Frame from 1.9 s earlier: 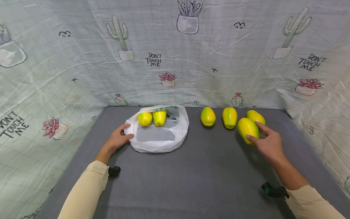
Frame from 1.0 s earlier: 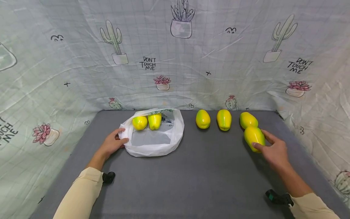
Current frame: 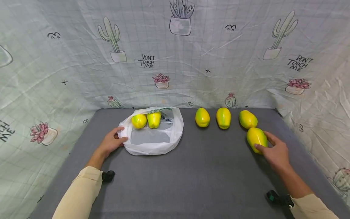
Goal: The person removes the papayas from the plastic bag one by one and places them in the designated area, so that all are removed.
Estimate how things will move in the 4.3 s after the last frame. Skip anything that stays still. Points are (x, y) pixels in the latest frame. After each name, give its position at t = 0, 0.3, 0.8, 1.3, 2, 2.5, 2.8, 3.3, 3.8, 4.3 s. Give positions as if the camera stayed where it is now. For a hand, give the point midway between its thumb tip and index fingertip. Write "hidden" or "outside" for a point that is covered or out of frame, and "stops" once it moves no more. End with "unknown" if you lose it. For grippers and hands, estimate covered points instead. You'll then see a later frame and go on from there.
right hand: (260, 137) (261, 138) (260, 141) (258, 132) (230, 125) (217, 123) (206, 122) (187, 121) (173, 120) (162, 117)

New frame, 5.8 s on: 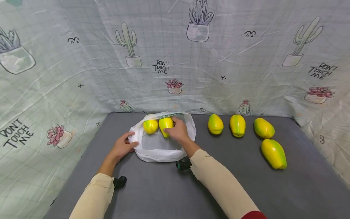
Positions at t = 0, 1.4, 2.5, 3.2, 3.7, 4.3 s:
yellow-green papaya: (166, 127) (198, 130) (212, 132) (218, 134) (225, 136) (235, 142)
right hand: (167, 123) (200, 128) (215, 130) (222, 132) (228, 134) (237, 139)

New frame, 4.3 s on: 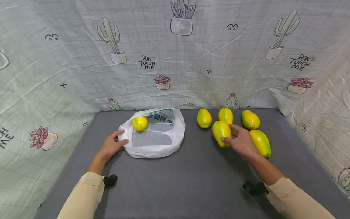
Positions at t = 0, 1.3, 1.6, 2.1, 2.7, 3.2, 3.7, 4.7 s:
yellow-green papaya: (222, 134) (229, 140) stops
right hand: (225, 131) (230, 138) (228, 130) (192, 123) (163, 121) (150, 120) (142, 120) (135, 120)

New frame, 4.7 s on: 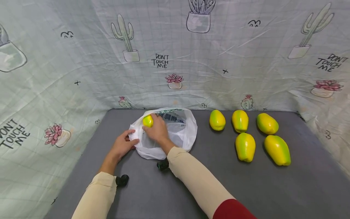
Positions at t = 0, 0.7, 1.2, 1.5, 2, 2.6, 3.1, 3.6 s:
yellow-green papaya: (148, 122) (158, 122) (171, 123) (179, 125) (193, 126) (208, 131) (217, 136) (221, 140)
right hand: (146, 120) (156, 122) (170, 124) (178, 127) (192, 129) (206, 134) (216, 138) (219, 141)

